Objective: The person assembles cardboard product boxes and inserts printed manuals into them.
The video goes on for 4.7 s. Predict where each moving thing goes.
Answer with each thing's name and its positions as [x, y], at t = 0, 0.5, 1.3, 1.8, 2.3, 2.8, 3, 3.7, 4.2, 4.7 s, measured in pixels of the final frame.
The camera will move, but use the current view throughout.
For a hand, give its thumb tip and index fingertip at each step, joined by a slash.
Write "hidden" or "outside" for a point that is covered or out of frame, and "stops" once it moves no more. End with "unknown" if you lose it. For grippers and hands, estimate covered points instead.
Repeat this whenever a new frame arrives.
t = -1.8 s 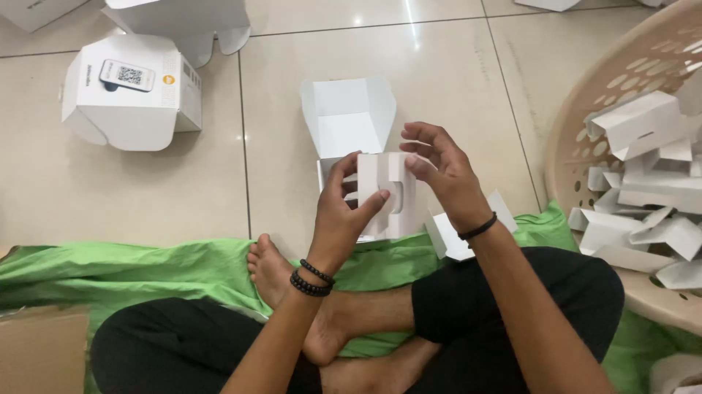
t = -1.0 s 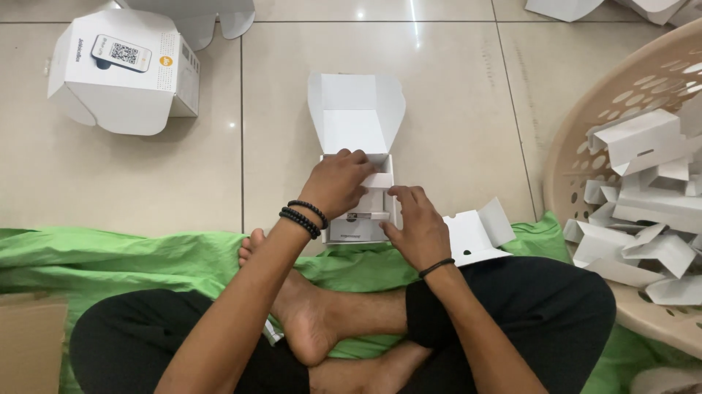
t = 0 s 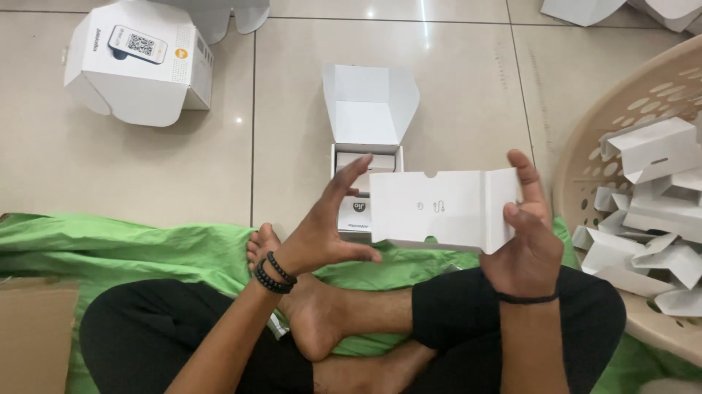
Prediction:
white product box with hinged lid: [367, 156] [367, 156] [367, 156] [367, 156] [367, 156] [367, 156] [372, 156] [383, 146] [386, 149] [381, 152]
white cardboard cover insert with icons: [441, 209] [363, 180] [365, 178] [372, 176] [382, 172] [373, 180] [376, 181] [379, 164] hidden hidden
left hand: [381, 261]/[367, 160] [346, 222]/[321, 161] [341, 208]/[330, 155] [345, 213]/[344, 157] [357, 212]/[353, 154] [347, 209]/[343, 160] [362, 216]/[364, 161] [340, 71]/[343, 80] [318, 121]/[341, 103] [334, 122]/[346, 107]
right hand: [501, 208]/[506, 153] [433, 165]/[416, 148] [400, 193]/[403, 164] [407, 193]/[413, 167] [416, 190]/[422, 164] [402, 196]/[406, 162] [400, 211]/[422, 158] [463, 79]/[423, 89] [489, 128]/[437, 112] [443, 143]/[437, 119]

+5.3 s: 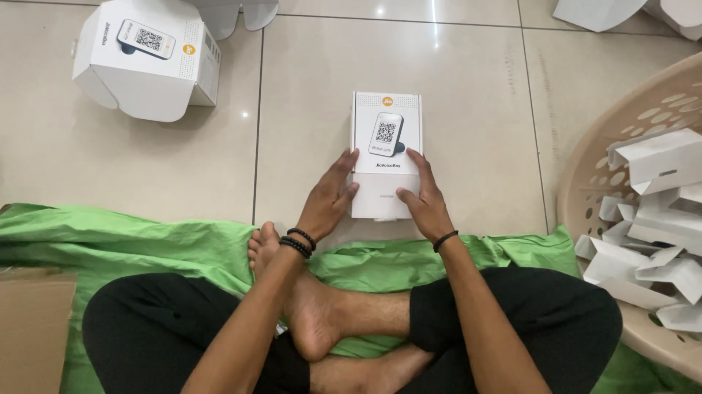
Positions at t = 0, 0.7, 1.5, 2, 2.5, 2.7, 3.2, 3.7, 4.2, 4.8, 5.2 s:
white product box with hinged lid: [386, 155] [381, 165] [380, 173] [374, 137] outside hidden hidden hidden hidden hidden hidden
white product box with hinged lid: hidden hidden hidden outside outside outside outside outside outside outside [490, 117]
white product box with hinged lid: hidden hidden hidden hidden hidden hidden hidden hidden hidden outside [417, 96]
left hand: [356, 184]/[355, 150] [329, 174]/[335, 149] [355, 177]/[337, 154] [336, 199]/[319, 159] [327, 214]/[313, 174] [325, 213]/[313, 174] [328, 210]/[321, 172] [435, 175]/[432, 145] [460, 130]/[459, 104] [437, 119]/[426, 94] [322, 150]/[299, 129]
right hand: [401, 194]/[410, 154] [442, 166]/[438, 135] [401, 176]/[422, 143] [391, 196]/[394, 166] [349, 109]/[355, 55] [339, 135]/[348, 96] [391, 198]/[390, 153] [491, 120]/[500, 101] [511, 34]/[532, 5] [495, 89]/[504, 61] [540, 203]/[539, 185]

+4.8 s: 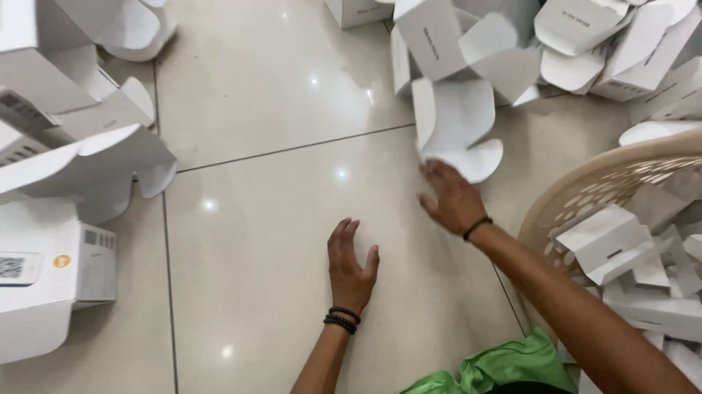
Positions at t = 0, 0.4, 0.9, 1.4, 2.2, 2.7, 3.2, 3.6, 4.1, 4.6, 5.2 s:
white product box with hinged lid: [457, 120] [424, 266] [401, 267] [390, 280] [380, 390] [372, 347] [354, 360] stops
white product box with hinged lid: [433, 44] [345, 227] [332, 257] [297, 197] [432, 129] [502, 132] [502, 132] [502, 132] hidden hidden hidden
left hand: [373, 248]/[355, 223] [243, 337]/[213, 309] [355, 342]/[329, 297] [310, 318]/[308, 316] [408, 194]/[449, 165] [355, 377]/[357, 340] outside outside outside outside unknown
right hand: [425, 197]/[426, 168] [505, 329]/[497, 302] [393, 356]/[396, 320] [360, 346]/[357, 298] outside outside outside outside outside outside outside

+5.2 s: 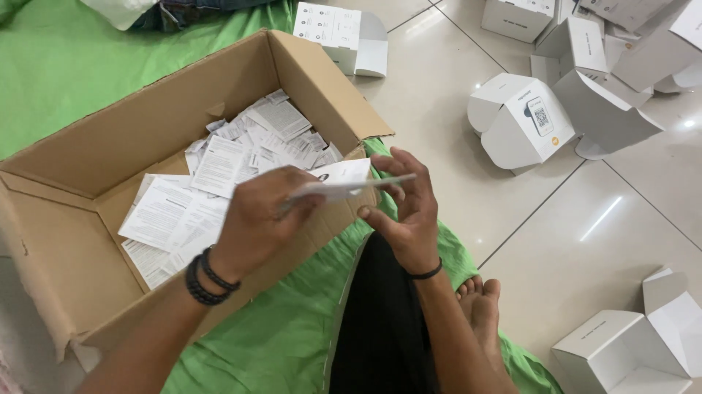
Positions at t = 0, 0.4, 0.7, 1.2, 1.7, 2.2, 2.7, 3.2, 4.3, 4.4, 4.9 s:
white manual with Jio logo: [351, 186] [453, 263] [445, 292] [439, 246] [372, 173] [385, 169] [381, 182] [376, 185] [378, 174] [382, 180] [478, 218]
folded printed leaflet: [340, 173] [394, 231] [393, 265] [377, 205] [205, 182] hidden hidden hidden hidden hidden hidden
white leaflet with QR picture: hidden hidden hidden hidden hidden [276, 102] [255, 152] [264, 196] [407, 162] [418, 162] [482, 185]
small white sachet: hidden hidden hidden hidden hidden hidden hidden hidden hidden [288, 127] [344, 114]
left hand: [320, 196]/[317, 184] [380, 247]/[381, 211] [380, 291]/[385, 231] [355, 211]/[353, 201] [212, 158]/[209, 139] [258, 104]/[257, 105] [238, 133]/[239, 118] [258, 186]/[250, 168] [287, 119]/[285, 115] [287, 136]/[289, 119] [340, 122]/[337, 120]
right hand: [362, 208]/[389, 158] [424, 263]/[433, 257] [434, 283]/[428, 273] [438, 269]/[437, 256] [382, 202]/[381, 186] [391, 203]/[392, 189] [392, 211]/[392, 199] [389, 213]/[389, 201] [389, 202]/[396, 186] [392, 203]/[398, 187] [487, 240]/[484, 221]

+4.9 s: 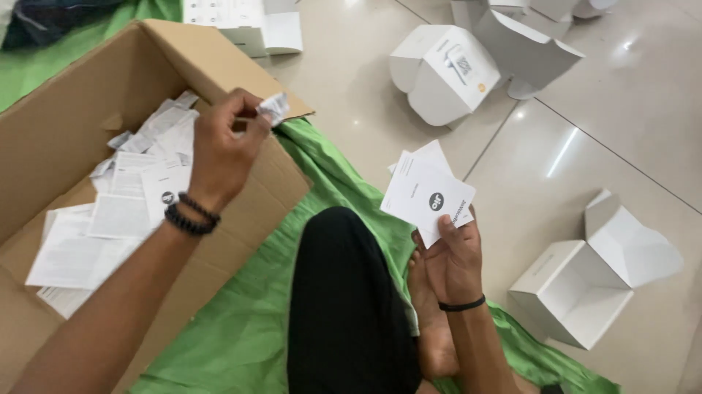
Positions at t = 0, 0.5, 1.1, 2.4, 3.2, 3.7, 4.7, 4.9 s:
white manual with Jio logo: [428, 197] [600, 287] [661, 330] [675, 346] hidden hidden hidden hidden
white leaflet with QR picture: [428, 161] [614, 241] [688, 303] [700, 327] hidden hidden hidden hidden
small white sachet: [273, 107] [579, 244] [620, 283] [679, 350] hidden hidden hidden hidden
slotted white cardboard insert: hidden hidden hidden outside outside [608, 306] [620, 315] [620, 315]
left hand: [268, 116]/[266, 115] [558, 249]/[567, 248] [603, 284]/[596, 283] outside [693, 345]/[680, 308] [591, 310]/[588, 255] outside outside
right hand: [448, 216]/[445, 196] [560, 304]/[573, 276] [640, 324]/[639, 316] outside outside [627, 306]/[643, 288] outside outside

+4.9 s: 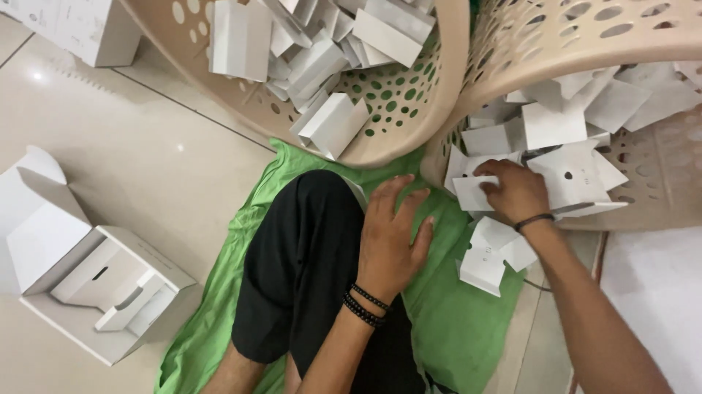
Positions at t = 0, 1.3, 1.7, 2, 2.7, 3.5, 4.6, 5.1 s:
white product box with hinged lid: [88, 279] [88, 279] [88, 279] [88, 279] [88, 279] [59, 255] outside [22, 303]
white cardboard cover insert with icons: [479, 184] [47, 295] [66, 292] [62, 293] [86, 284] [60, 280] [37, 286] hidden
left hand: [428, 221]/[422, 191] [21, 309]/outside [34, 309]/[17, 288] [25, 318]/[9, 290] [54, 292]/[45, 273] [84, 289]/[82, 287] outside outside
right hand: [486, 185]/[484, 167] [95, 257]/[99, 211] [122, 258]/[112, 212] [120, 256]/[116, 210] [142, 258]/[114, 209] [171, 275]/[118, 220] [73, 158]/[44, 178] [69, 260]/[55, 233]

